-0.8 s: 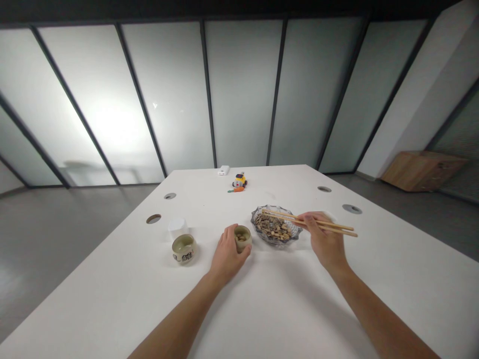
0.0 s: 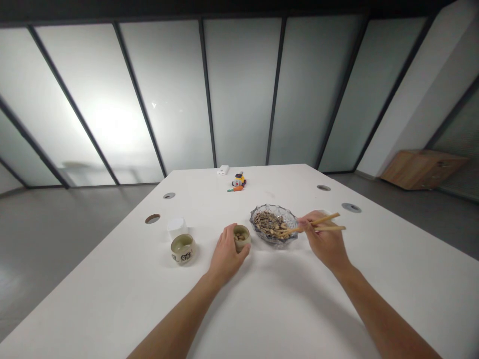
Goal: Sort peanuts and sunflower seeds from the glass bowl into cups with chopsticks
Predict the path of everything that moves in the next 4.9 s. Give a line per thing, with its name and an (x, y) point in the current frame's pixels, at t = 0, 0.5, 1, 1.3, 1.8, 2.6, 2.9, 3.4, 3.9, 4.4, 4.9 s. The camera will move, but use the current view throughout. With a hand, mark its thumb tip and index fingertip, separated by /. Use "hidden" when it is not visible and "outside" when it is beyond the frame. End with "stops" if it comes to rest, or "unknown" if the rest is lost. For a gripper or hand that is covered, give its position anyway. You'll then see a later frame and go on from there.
pair of wooden chopsticks: (311, 226) (310, 226) (312, 225) (308, 228) (303, 228) (305, 235) (300, 230) (300, 231) (298, 232) (302, 226) (303, 229)
right hand: (300, 219)/(300, 229) (297, 220)/(296, 227) (308, 214)/(303, 222) (299, 220)/(294, 228) (291, 221)/(291, 230) (294, 228)/(290, 234) (290, 223)/(288, 230) (287, 226)/(285, 231) (285, 229)/(281, 232) (295, 222)/(290, 227) (295, 224)/(290, 229)

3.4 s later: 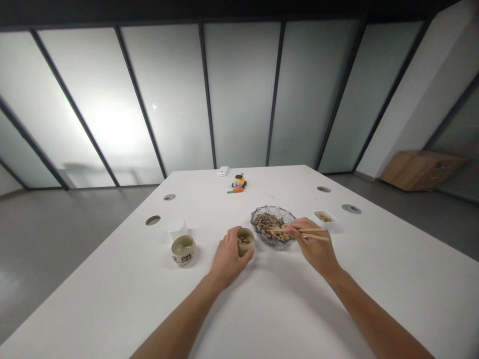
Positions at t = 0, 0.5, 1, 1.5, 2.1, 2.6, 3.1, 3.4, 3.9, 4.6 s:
pair of wooden chopsticks: (300, 232) (297, 233) (302, 228) (303, 231) (299, 226) (306, 226) (308, 226) (311, 223) (294, 230) (305, 229)
right hand: (287, 227)/(285, 232) (285, 230)/(281, 234) (294, 224)/(290, 228) (295, 226)/(290, 231) (294, 221)/(290, 225) (298, 219)/(296, 227) (300, 217)/(298, 225) (305, 213)/(302, 221) (297, 219)/(290, 226) (297, 223)/(296, 232)

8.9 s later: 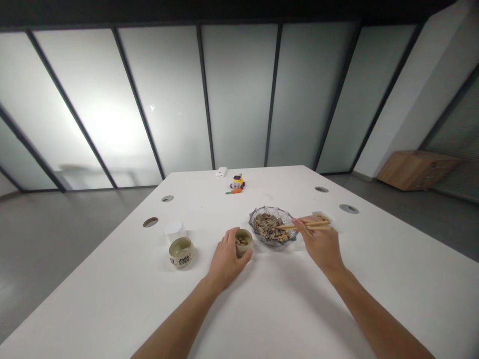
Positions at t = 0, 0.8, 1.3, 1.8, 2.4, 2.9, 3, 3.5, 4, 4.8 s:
pair of wooden chopsticks: (303, 226) (303, 227) (303, 228) (296, 235) (306, 225) (308, 225) (308, 225) (307, 227) (304, 226) (310, 223)
right hand: (295, 220)/(293, 226) (294, 220)/(291, 226) (294, 220)/(292, 226) (294, 227)/(288, 231) (296, 222)/(295, 227) (298, 221)/(298, 227) (297, 222)/(297, 227) (296, 222)/(295, 228) (295, 221)/(295, 227) (311, 213)/(304, 221)

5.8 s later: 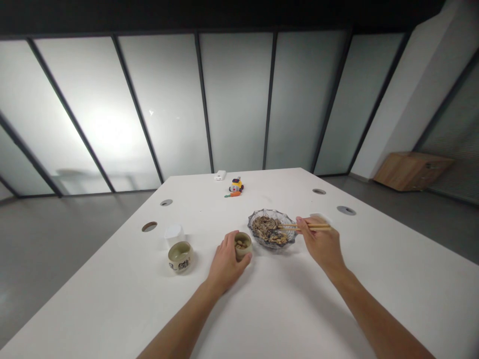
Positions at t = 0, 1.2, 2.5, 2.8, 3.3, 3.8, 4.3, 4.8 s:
pair of wooden chopsticks: (305, 227) (308, 229) (302, 231) (308, 229) (303, 230) (307, 229) (308, 228) (289, 234)
right hand: (298, 219)/(298, 230) (303, 219)/(297, 228) (294, 223)/(293, 230) (299, 220)/(297, 228) (294, 220)/(293, 231) (297, 219)/(296, 231) (301, 217)/(297, 229) (292, 222)/(287, 230)

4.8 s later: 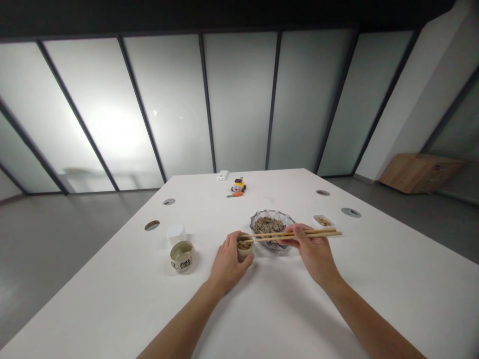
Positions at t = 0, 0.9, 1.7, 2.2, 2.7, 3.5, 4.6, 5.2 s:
pair of wooden chopsticks: (292, 235) (304, 234) (299, 244) (308, 234) (307, 233) (301, 235) (306, 235) (305, 235)
right hand: (295, 223)/(289, 231) (293, 226)/(294, 235) (298, 236)/(292, 243) (297, 228)/(298, 236) (297, 227)/(296, 233) (292, 230)/(289, 234) (296, 226)/(301, 240) (295, 227)/(296, 238)

